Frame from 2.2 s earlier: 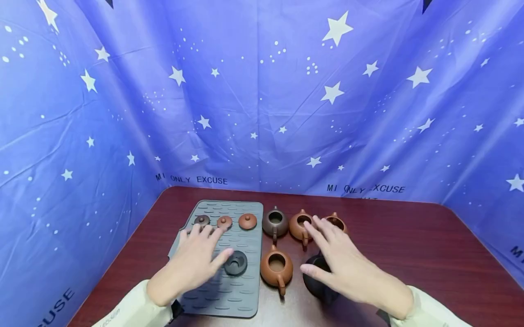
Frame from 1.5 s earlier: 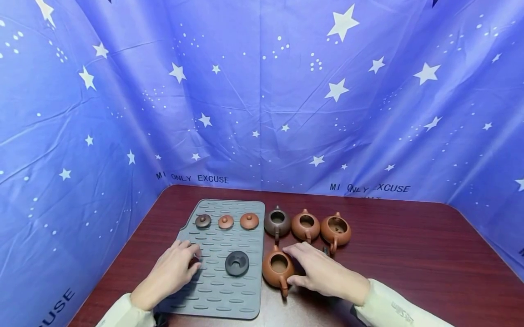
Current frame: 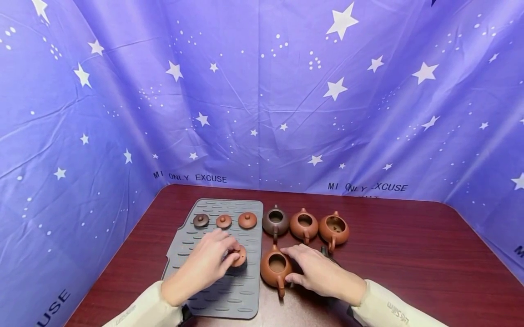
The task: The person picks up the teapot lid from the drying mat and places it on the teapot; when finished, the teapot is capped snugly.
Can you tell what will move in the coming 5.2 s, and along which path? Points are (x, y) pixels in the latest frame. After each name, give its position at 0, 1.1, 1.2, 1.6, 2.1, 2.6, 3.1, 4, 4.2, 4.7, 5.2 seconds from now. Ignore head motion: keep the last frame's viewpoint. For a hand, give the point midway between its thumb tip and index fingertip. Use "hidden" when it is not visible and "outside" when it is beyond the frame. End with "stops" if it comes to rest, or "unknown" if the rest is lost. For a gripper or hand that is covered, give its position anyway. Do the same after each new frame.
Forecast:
orange-brown clay teapot lid: (237, 257) (280, 265) stops
black teapot lid: (236, 264) (236, 264) (236, 264) (236, 264) (236, 264) (236, 264) (236, 264) (238, 264) (243, 259) (302, 261) (329, 269)
left hand: (241, 256) (284, 262) (285, 262) (285, 262) (253, 250) (234, 257) (239, 262) (239, 263) (245, 259) (303, 259) (332, 266)
right hand: (287, 265) (289, 267) (289, 266) (289, 267) (312, 245) (340, 258) (342, 270) (339, 274) (339, 274) stops

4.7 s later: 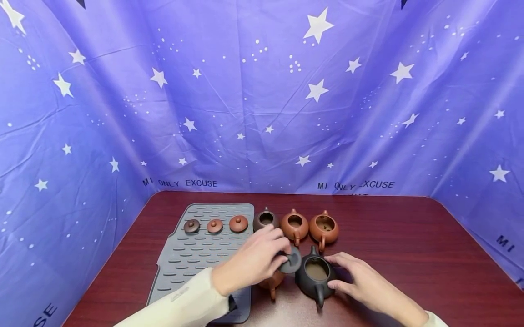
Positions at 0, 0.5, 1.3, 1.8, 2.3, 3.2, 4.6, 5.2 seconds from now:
black teapot lid: (290, 261) (317, 267) stops
dark brown teapot lid: (192, 226) (192, 226) (192, 226) (192, 226) (192, 226) (192, 225) (267, 217) (268, 219)
left hand: (291, 258) (320, 264) (314, 261) (257, 242) (201, 230) (193, 226) (268, 215) (269, 218)
right hand: (329, 274) (329, 275) (330, 273) (320, 249) (293, 231) (273, 221) stops

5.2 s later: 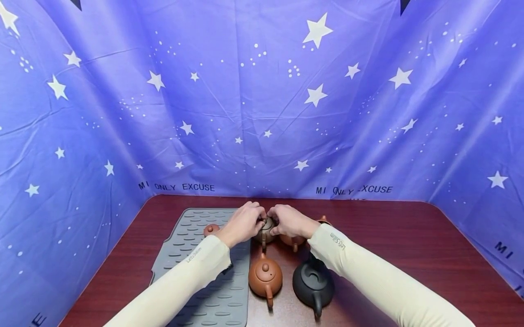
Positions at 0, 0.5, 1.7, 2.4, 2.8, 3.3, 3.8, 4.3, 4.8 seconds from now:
small terracotta teapot lid: (211, 230) hidden (213, 232) (238, 221) (281, 219) (293, 225) stops
left hand: (267, 223) (246, 217) (215, 232) (240, 221) (283, 220) (296, 225) (298, 227) (263, 215) (239, 228)
right hand: (272, 226) (283, 219) (301, 229) (300, 229) (301, 228) (302, 229) (302, 229) (317, 217) (333, 227)

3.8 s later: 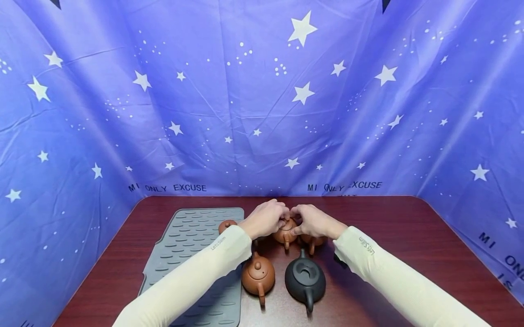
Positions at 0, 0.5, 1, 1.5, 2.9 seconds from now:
reddish-brown teapot lid: (228, 226) (228, 226) (228, 226) (228, 228) (274, 207)
left hand: (289, 224) (254, 213) (231, 227) (233, 226) (278, 205)
right hand: (293, 227) (308, 215) (323, 224) (325, 229) (325, 229)

